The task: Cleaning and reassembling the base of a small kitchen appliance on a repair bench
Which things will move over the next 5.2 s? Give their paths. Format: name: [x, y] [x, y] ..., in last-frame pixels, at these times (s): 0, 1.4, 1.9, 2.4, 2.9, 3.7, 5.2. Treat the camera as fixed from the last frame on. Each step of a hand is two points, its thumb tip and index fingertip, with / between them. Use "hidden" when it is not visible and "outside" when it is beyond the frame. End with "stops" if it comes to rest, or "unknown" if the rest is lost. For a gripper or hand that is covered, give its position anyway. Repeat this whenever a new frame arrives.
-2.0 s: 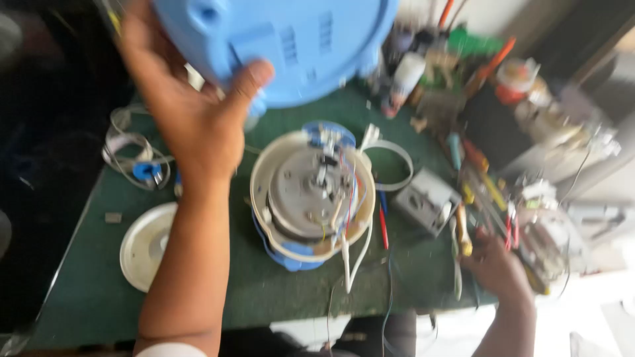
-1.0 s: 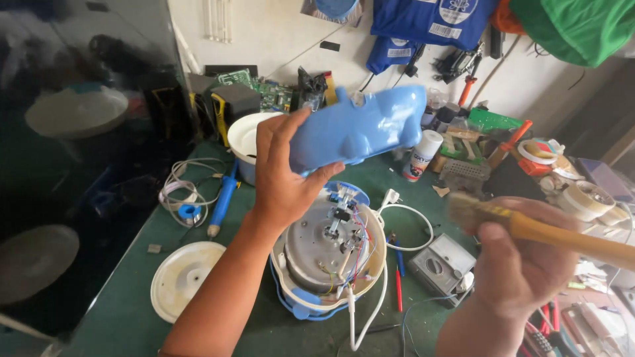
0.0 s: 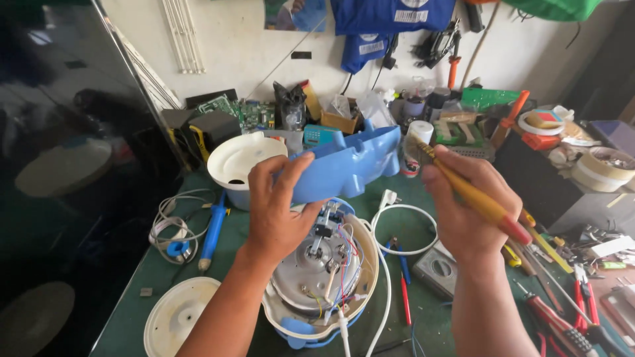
blue plastic base cover: [345, 164] [342, 165] [338, 158] [341, 149] [348, 143] [339, 135] [359, 144]
yellow paintbrush with red tip: [469, 192] [476, 195] [465, 213] [422, 238] [440, 221] [430, 206] [425, 223]
left hand: [324, 193]/[307, 157] [322, 192]/[327, 174] [308, 188]/[328, 177] [331, 188]/[282, 149] [336, 195]/[277, 148] [312, 183]/[261, 145] [318, 190]/[291, 155]
right hand: [429, 165]/[441, 153] [432, 173]/[448, 160] [422, 190]/[434, 177] [376, 217]/[387, 201] [405, 201]/[427, 189] [397, 188]/[408, 179] [385, 205]/[385, 201]

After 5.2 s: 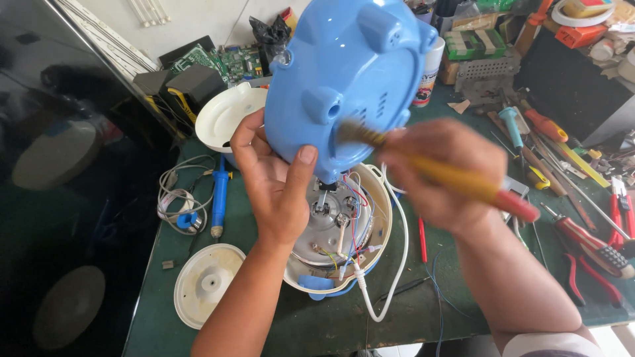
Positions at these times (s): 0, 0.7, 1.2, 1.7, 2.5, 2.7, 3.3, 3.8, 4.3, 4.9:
blue plastic base cover: [347, 84] [312, 74] [334, 85] [338, 85] [324, 94] [306, 95] [279, 95] [281, 98] [304, 98] [257, 105]
yellow paintbrush with red tip: [439, 172] [439, 134] [445, 150] [465, 135] [421, 184] [453, 135] [389, 197] [440, 163] [419, 184] [402, 179]
left hand: [305, 151]/[266, 113] [271, 144]/[237, 117] [287, 141]/[259, 108] [290, 152]/[269, 105] [268, 140]/[257, 107] [262, 142]/[248, 107] [276, 142]/[255, 114] [289, 149]/[263, 118] [306, 157]/[303, 135] [243, 151]/[238, 126]
right hand: [388, 157]/[388, 152] [391, 127]/[400, 119] [391, 137]/[405, 124] [411, 116]/[427, 107] [361, 181]/[372, 164] [401, 121]/[411, 115] [341, 200]/[344, 184] [389, 151]/[402, 134] [362, 184]/[373, 172] [353, 177]/[362, 165]

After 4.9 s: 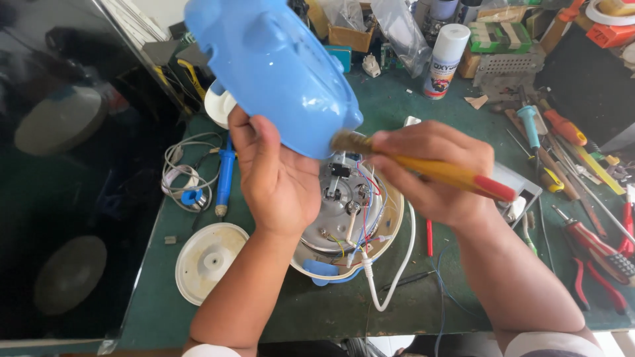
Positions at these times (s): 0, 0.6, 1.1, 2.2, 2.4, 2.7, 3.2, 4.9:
blue plastic base cover: [278, 74] [294, 69] [292, 79] [341, 85] [356, 75] [343, 66] [346, 84] [349, 106]
yellow paintbrush with red tip: [425, 167] [409, 203] [494, 139] [478, 98] [495, 102] [474, 132] [448, 165] [407, 139]
left hand: [260, 123]/[256, 97] [279, 128]/[281, 104] [250, 110]/[251, 89] [232, 112]/[250, 86] [239, 102]/[251, 68] [215, 111]/[229, 60] [214, 103]/[233, 91] unknown
right hand: [373, 161]/[383, 148] [359, 194]/[369, 175] [465, 102]/[446, 89] [437, 100]/[438, 55] [452, 104]/[470, 42] [424, 136]/[480, 45] [405, 126]/[443, 82] [434, 108]/[461, 74]

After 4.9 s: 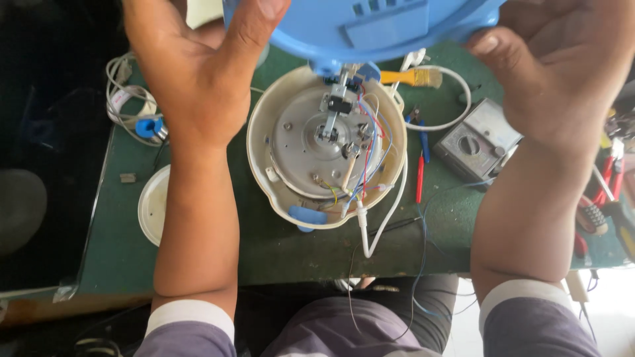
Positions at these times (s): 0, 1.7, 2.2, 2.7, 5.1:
blue plastic base cover: [362, 24] [433, 34] [428, 84] [404, 17] [248, 123]
right hand: [476, 35]/outside outside [496, 3]/outside outside [435, 127]/[430, 133]

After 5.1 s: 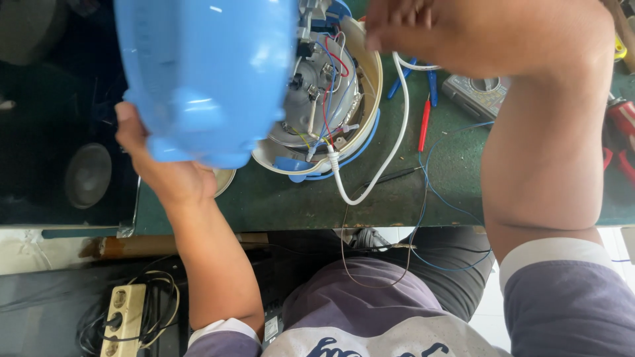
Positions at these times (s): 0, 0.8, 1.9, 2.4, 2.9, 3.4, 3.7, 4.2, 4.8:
blue plastic base cover: [206, 77] [194, 70] [202, 78] [203, 80] [205, 82] [210, 82] [227, 79] [278, 90] [287, 92]
left hand: [123, 112]/[155, 70] [114, 122]/[151, 84] [119, 131]/[157, 92] [118, 133]/[159, 96] [119, 135]/[160, 98] [126, 135]/[167, 103] [139, 133]/[165, 108] [186, 125]/[186, 104] [208, 120]/[200, 95]
right hand: [373, 54]/[374, 63] [344, 69]/[344, 72] [345, 71]/[344, 70] [337, 80]/[341, 66] [341, 79]/[323, 87] [340, 76]/[331, 87] [349, 78]/[336, 79] [381, 70]/[378, 63] [383, 80]/[382, 68]

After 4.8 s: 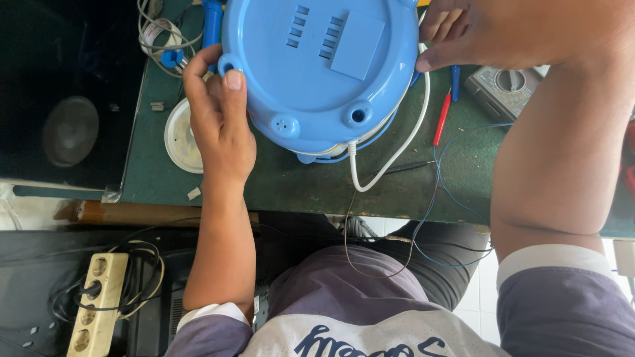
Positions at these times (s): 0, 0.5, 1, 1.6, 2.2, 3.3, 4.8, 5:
blue plastic base cover: [319, 61] [316, 64] [309, 83] [308, 78] [271, 57] [317, 67] [321, 63] [321, 62]
white power cord with plug: [427, 97] [427, 97] [423, 115] [424, 110] [424, 105] [404, 113] stops
left hand: [232, 81]/[221, 52] [232, 81]/[224, 55] [237, 72]/[221, 41] [226, 76]/[217, 39] [184, 73]/[195, 34] [232, 81]/[229, 49] [244, 87]/[226, 55] [246, 86]/[228, 54]
right hand: [420, 63]/[419, 50] [462, 34]/[481, 30] [345, 168]/[354, 160] [362, 158]/[356, 161] [347, 170]/[364, 156] [364, 166]/[350, 166] [356, 165]/[350, 146] [355, 165]/[355, 153]

